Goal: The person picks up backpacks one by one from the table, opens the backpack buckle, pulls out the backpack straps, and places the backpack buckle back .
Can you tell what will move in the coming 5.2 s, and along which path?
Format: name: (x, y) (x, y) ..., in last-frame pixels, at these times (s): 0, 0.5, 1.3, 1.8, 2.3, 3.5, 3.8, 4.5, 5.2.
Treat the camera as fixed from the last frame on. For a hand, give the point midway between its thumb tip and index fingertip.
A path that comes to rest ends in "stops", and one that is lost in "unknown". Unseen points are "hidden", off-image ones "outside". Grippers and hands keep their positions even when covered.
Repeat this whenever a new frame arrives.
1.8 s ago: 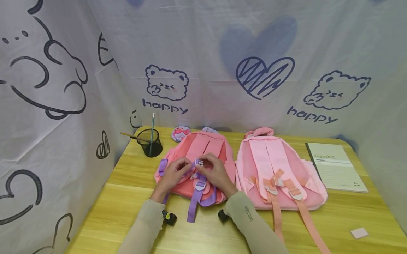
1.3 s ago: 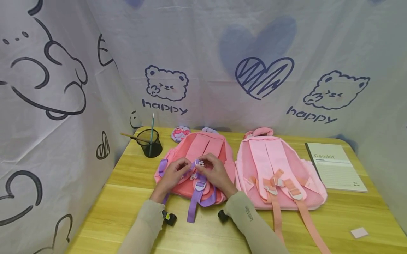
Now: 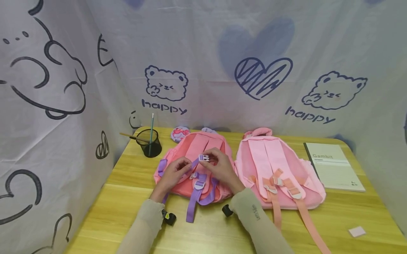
left hand: (192, 163) (193, 163) (194, 163) (193, 163) (193, 164) (193, 164) (193, 164) (193, 162) (244, 173)
right hand: (200, 156) (203, 156) (207, 155) (208, 156) (209, 158) (209, 158) (209, 158) (214, 155) (273, 156)

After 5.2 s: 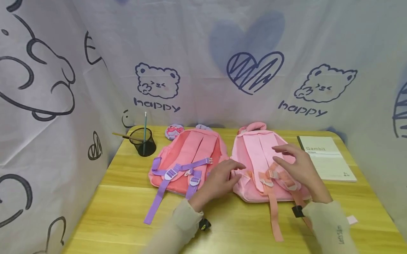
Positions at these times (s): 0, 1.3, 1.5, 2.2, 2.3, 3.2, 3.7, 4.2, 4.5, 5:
left hand: (239, 168) (267, 169) (267, 169) (265, 172) (265, 172) (265, 174) (265, 173) (264, 170) (263, 169) (261, 166)
right hand: (267, 151) (269, 171) stops

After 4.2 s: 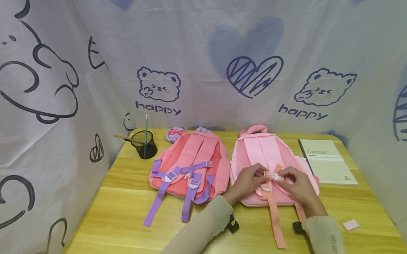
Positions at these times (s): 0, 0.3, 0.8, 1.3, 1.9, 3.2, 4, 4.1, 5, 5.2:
right hand: (272, 176) (271, 176) (269, 175) (271, 171) (264, 172) stops

